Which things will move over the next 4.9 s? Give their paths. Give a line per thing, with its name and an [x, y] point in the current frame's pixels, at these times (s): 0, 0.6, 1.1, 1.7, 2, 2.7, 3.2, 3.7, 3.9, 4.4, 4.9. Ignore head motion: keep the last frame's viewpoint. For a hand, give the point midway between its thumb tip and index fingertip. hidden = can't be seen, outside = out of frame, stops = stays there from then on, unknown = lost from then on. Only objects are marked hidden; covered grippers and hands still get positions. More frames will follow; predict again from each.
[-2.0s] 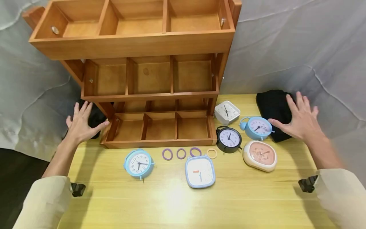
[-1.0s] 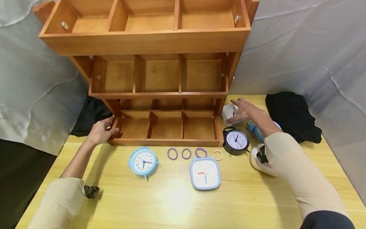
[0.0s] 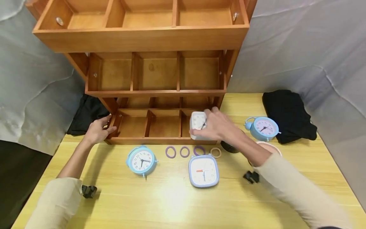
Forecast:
cream oval clock with pink face: [271, 149] [271, 149] [271, 149] [271, 149] [263, 155] [251, 147] [172, 122] [160, 124] [160, 125] [164, 125] [164, 125]
right hand: [200, 124] [190, 125] [219, 122] [250, 139] [264, 157] [250, 149] [173, 122] [160, 124] [161, 125] [176, 131] [203, 172]

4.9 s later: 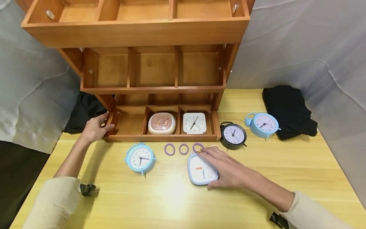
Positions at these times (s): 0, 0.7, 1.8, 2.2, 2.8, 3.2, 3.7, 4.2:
pale blue rounded square clock: [203, 168] [144, 130] [124, 123] stops
black twin-bell alarm clock: [233, 135] [233, 135] [233, 135] [233, 135] [232, 134] [232, 135] [244, 126] [206, 74]
right hand: [203, 170] [146, 131] [124, 121] [128, 124] [226, 129] [231, 133] [240, 125] [205, 74]

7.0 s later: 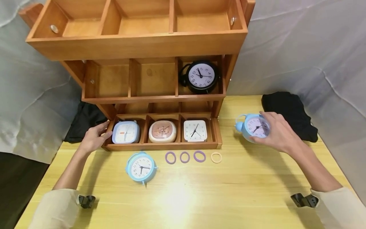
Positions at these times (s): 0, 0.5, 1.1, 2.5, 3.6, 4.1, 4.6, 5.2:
light blue twin-bell alarm clock: [256, 128] [194, 117] [149, 76] [155, 79] stops
light blue twin-bell alarm clock: [141, 168] [141, 168] [141, 168] [141, 168] [109, 133] [99, 83] [102, 78] [106, 78]
right hand: [256, 126] [191, 116] [146, 72] [140, 115] [112, 133] [96, 83] [101, 78] [105, 79]

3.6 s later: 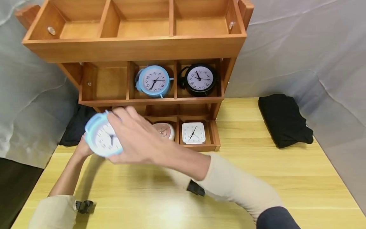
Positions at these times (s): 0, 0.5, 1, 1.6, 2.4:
light blue twin-bell alarm clock: [107, 135] [97, 85] [99, 80] [103, 81] hidden
right hand: [110, 136] [94, 85] [100, 80] [103, 81] unknown

